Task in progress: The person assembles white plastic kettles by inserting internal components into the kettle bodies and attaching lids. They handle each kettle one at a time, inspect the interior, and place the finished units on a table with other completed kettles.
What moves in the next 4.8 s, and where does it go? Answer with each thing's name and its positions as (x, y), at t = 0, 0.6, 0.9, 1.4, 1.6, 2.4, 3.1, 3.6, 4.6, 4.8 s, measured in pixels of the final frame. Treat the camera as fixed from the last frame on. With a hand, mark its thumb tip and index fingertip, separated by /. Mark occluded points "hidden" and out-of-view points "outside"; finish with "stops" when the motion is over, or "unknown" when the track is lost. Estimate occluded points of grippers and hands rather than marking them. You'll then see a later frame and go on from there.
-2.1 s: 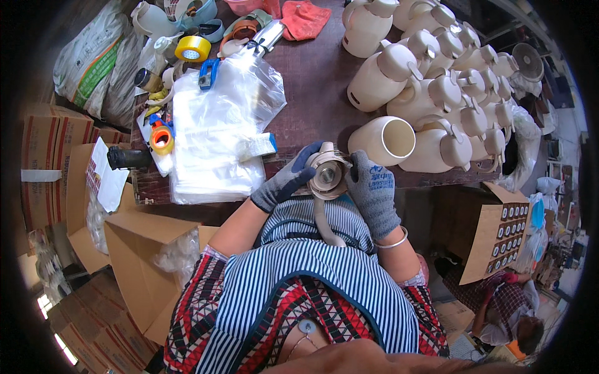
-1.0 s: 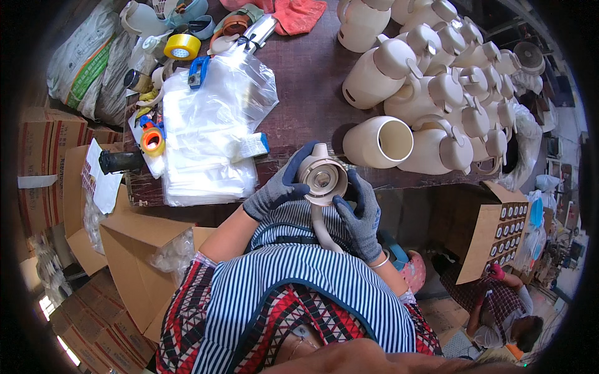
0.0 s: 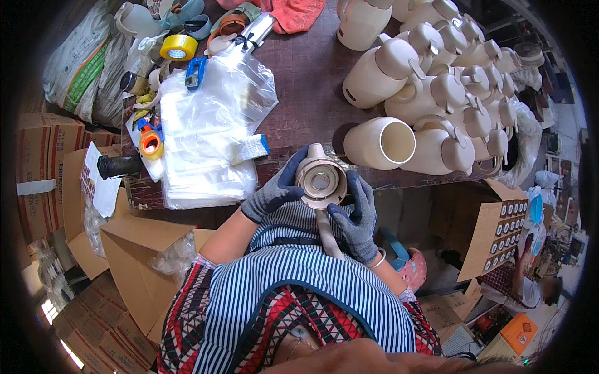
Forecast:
beige kettle lid with handle: (321, 180) (318, 180) (320, 180) (324, 184) (329, 182) (327, 186) (323, 197) (320, 199) (333, 180) (337, 192)
left hand: (303, 192)/(309, 147) (284, 180)/(310, 137) (295, 194)/(311, 136) (301, 204)/(317, 136) (310, 206)/(319, 134) (290, 188)/(320, 138) (298, 192)/(317, 153) (300, 225)/(311, 149) (307, 158)/(330, 131) (312, 157)/(344, 137)
right hand: (329, 209)/(351, 175) (318, 218)/(353, 169) (320, 219)/(354, 170) (331, 221)/(357, 169) (337, 218)/(362, 165) (329, 225)/(360, 167) (322, 235)/(352, 188) (332, 233)/(345, 179) (332, 219)/(364, 172) (332, 227)/(369, 188)

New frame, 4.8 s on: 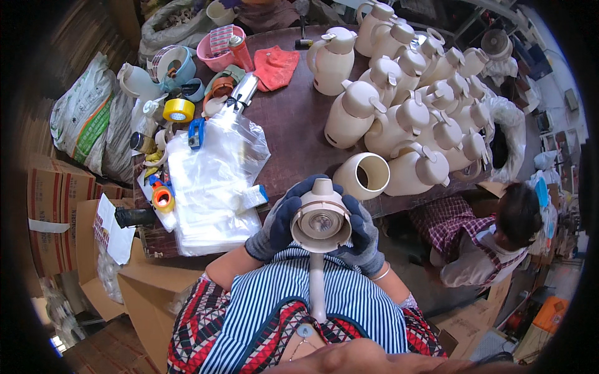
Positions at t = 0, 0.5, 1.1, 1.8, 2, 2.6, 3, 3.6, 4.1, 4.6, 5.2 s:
beige kettle lid with handle: (321, 223) (324, 220) (419, 215) (376, 164) (362, 157) (377, 160) (386, 159) (384, 160) (349, 169) (344, 173) (343, 165)
white plastic kettle body: (361, 176) (361, 176) (364, 176) (338, 157) (340, 170) (339, 174) (342, 175) (339, 175) (332, 183) (328, 184) (323, 176)
left hand: (294, 198)/(321, 178) (303, 196)/(326, 182) (361, 199)/(368, 181) (345, 177)/(325, 132) (344, 181)/(340, 134) (340, 181)/(347, 130) (340, 181)/(348, 129) (337, 180)/(350, 133) (342, 121)/(323, 72) (363, 152)/(362, 125) (357, 165)/(360, 134)
right hand: (324, 252)/(345, 215) (351, 235)/(363, 194) (423, 232)/(410, 215) (374, 190)/(393, 150) (370, 180)/(373, 142) (383, 182)/(391, 147) (392, 172)/(399, 138) (392, 175)/(395, 137) (357, 186)/(366, 152) (344, 185)/(354, 164) (344, 183)/(351, 172)

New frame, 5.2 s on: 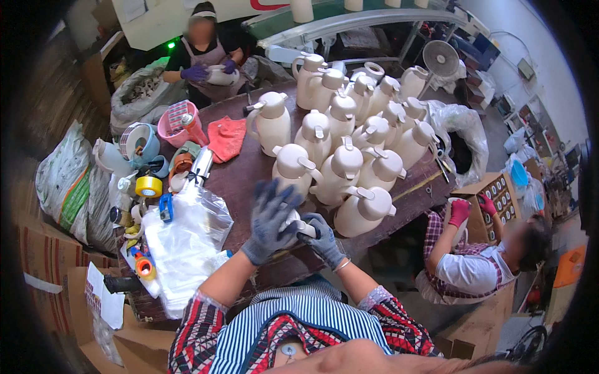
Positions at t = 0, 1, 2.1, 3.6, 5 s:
beige kettle lid with handle: (289, 223) (257, 191) (237, 262) (342, 221) (358, 199)
white plastic kettle body: (280, 234) (244, 252) (240, 249) (327, 227) (343, 213)
beige kettle lid with handle: (332, 79) (332, 79) (332, 79) (332, 79) (331, 51)
white plastic kettle body: (323, 96) (323, 96) (323, 96) (323, 96) (351, 62)
left hand: (296, 222)/(292, 194) (208, 278)/(227, 270) (233, 242)/(242, 241) (266, 209)/(268, 204) (309, 75)/(319, 42)
right hand: (298, 236)/(304, 226) (294, 200)/(277, 207) (276, 283)/(278, 265) (354, 252)/(362, 243) (363, 230)/(373, 212)

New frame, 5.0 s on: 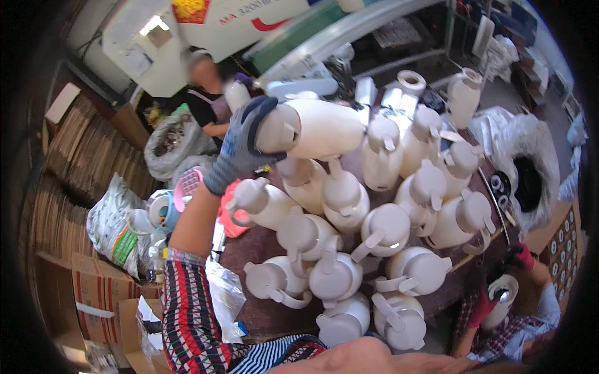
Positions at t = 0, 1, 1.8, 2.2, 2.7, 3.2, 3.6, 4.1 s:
beige kettle lid with handle: (276, 129) (189, 363) outside outside outside outside (205, 371) outside
white plastic kettle body: (326, 129) (224, 357) (269, 358) (301, 324) (285, 329) stops
thin copper-colored trim ring: (297, 129) (209, 348) (223, 366) outside (223, 371) (235, 364) (242, 359) (249, 364)
left hand: (282, 154)/(275, 101) (217, 363)/(182, 338) outside/(253, 371) outside/(223, 372) (208, 364)/(212, 366) (214, 353)/(219, 346) (243, 373)/(224, 344) (242, 373)/(237, 347)
right hand: (362, 337)/(378, 321) (263, 334)/(277, 318) (308, 313)/(311, 305) (329, 306)/(329, 302) (334, 323)/(341, 312) outside/(241, 364) (242, 373)/(245, 363) outside/(248, 355)

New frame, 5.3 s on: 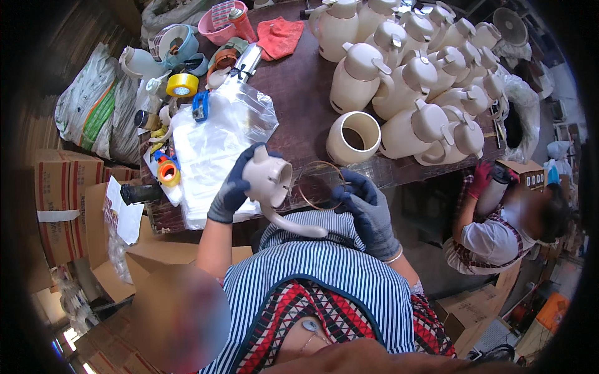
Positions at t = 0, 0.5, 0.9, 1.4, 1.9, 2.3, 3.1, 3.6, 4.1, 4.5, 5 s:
beige kettle lid with handle: (268, 180) (300, 183) (312, 184) (314, 187) (313, 183) (311, 184) (309, 182) (309, 186) (315, 185) (318, 171) (292, 152)
thin copper-colored trim ring: (321, 185) (324, 187) (325, 185) (325, 187) (322, 186) (313, 185) (309, 183) (310, 187) (316, 186) (318, 172) (292, 153)
left hand: (255, 182)/(270, 149) (302, 183)/(307, 170) (311, 187)/(315, 168) (319, 197)/(316, 169) (312, 191)/(311, 162) (301, 177)/(309, 153) (291, 160)/(309, 151) (292, 191)/(306, 155) (301, 191)/(309, 155) (317, 193)/(318, 144) (303, 181)/(296, 151)
right hand: (345, 194)/(341, 176) (353, 186)/(344, 173) (352, 188)/(345, 174) (355, 188)/(345, 175) (346, 186)/(344, 168) (338, 185)/(339, 165) (336, 188)/(337, 164) (321, 209)/(334, 170) (325, 209)/(334, 172) (329, 192)/(342, 157) (306, 175)/(322, 128)

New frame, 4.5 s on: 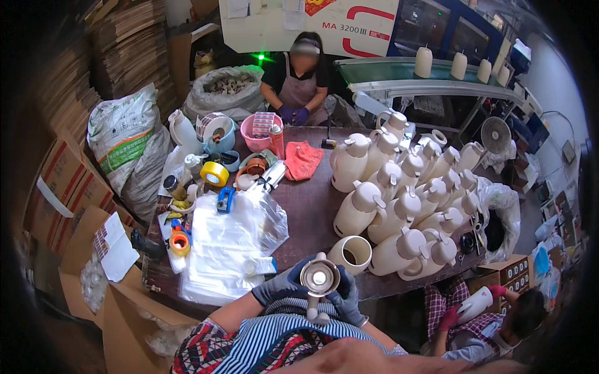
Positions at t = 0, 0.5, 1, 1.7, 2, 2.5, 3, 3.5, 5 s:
beige kettle lid with handle: (319, 277) (306, 259) (308, 275) (395, 273) (366, 252) (341, 242) (357, 242) (363, 244) (326, 221)
white plastic kettle body: (349, 255) (349, 255) (349, 255) (332, 250) (320, 246) (309, 252) (311, 253) (311, 253) (310, 274)
thin copper-colored trim ring: (319, 278) (306, 259) (308, 276) (388, 276) (354, 258) (328, 249) (346, 246) (352, 248) (324, 233)
left hand: (318, 293)/(322, 257) (308, 282)/(308, 259) (305, 295)/(299, 248) (338, 270)/(338, 259) (334, 264)/(321, 239) (335, 266)/(308, 231) (338, 269)/(311, 233) (338, 270)/(311, 234) (292, 262)/(292, 249)
right hand: (326, 294)/(339, 269) (316, 275)/(331, 244) (326, 282)/(318, 266) (396, 287)/(403, 270) (360, 273)/(384, 241) (343, 263)/(349, 229) (356, 268)/(365, 230) (363, 264)/(369, 233) (348, 226)/(344, 236)

